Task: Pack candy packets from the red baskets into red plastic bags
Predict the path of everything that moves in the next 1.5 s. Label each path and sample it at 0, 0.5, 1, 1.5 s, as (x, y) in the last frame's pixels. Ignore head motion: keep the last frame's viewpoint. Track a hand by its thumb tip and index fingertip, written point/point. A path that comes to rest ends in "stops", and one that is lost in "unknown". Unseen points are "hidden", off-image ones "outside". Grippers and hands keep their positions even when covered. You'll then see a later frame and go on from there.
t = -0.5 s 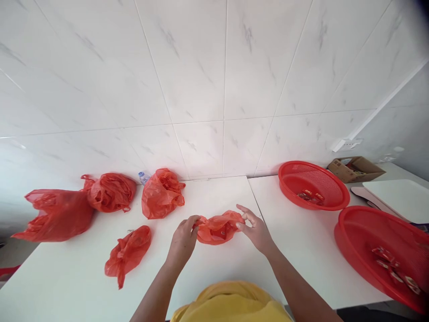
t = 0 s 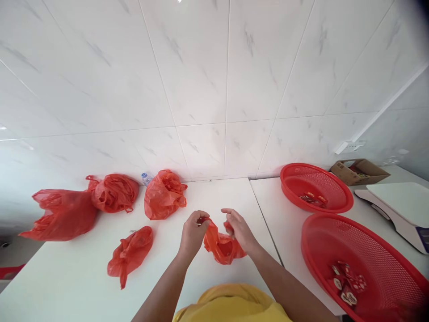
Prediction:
left hand: (208, 221)/(210, 220) (221, 241)/(225, 236) (212, 234)/(215, 236) (215, 242)/(218, 243)
right hand: (227, 215)/(223, 213) (221, 221)/(225, 234) (224, 234)/(220, 242) (226, 235)/(219, 230)

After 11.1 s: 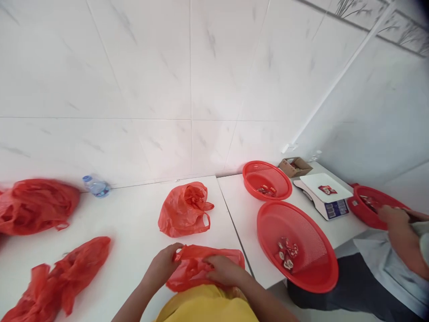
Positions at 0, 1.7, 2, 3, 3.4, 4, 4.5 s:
thin red plastic bag: (203, 267) (197, 252) (195, 254) (194, 247) stops
handful of red candy packets: (289, 248) hidden (263, 229) (184, 250) stops
handful of red and white candy packets: (288, 263) (288, 263) (288, 263) hidden hidden hidden (188, 247)
left hand: (176, 261)/(184, 251) (183, 244)/(178, 254) (181, 245)/(176, 255) (180, 244)/(180, 245) (181, 246)/(182, 247) (180, 249)/(181, 248) (178, 247)/(179, 242)

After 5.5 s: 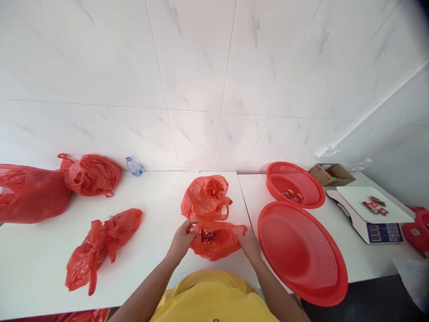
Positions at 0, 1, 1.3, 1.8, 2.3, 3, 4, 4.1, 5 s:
thin red plastic bag: (216, 241) (211, 240) (211, 237) (213, 239) (214, 237) (216, 240) (214, 257) stops
handful of red and white candy packets: (210, 237) (203, 237) (208, 236) (209, 238) (217, 231) (213, 237) hidden hidden hidden
left hand: (199, 229)/(200, 223) (190, 220)/(189, 222) (185, 218)/(184, 224) (190, 222)/(189, 226) (181, 218)/(181, 223) (186, 219)/(183, 224) (206, 234)/(207, 228) (207, 239)/(209, 234) (203, 235)/(203, 238)
right hand: (238, 231)/(244, 229) (243, 237)/(241, 235) (248, 232)/(246, 232) (247, 224)/(242, 224) (254, 222)/(251, 215) (249, 224)/(254, 231) (209, 230)/(210, 240) (212, 226)/(210, 236) (213, 240)/(209, 241)

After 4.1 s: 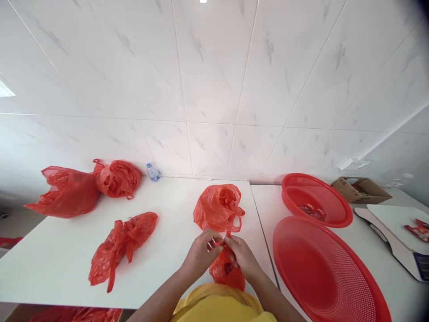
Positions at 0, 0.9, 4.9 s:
left hand: (220, 248)/(223, 243) (216, 244)/(216, 247) outside
right hand: (226, 236)/(223, 246) (226, 250)/(222, 251) unknown

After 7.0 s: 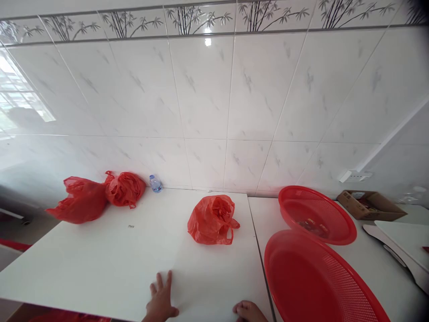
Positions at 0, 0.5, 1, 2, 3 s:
red bag stuffed with spare bags: (212, 219) (212, 219) (208, 217) (210, 235) (223, 237)
left hand: (168, 314)/(169, 273) (177, 297)/(179, 272) (189, 254)/(190, 250) (196, 242)/(191, 217) (210, 238)/(210, 217)
right hand: (237, 309)/(237, 313) (231, 261)/(235, 256) (200, 249)/(204, 232) unknown

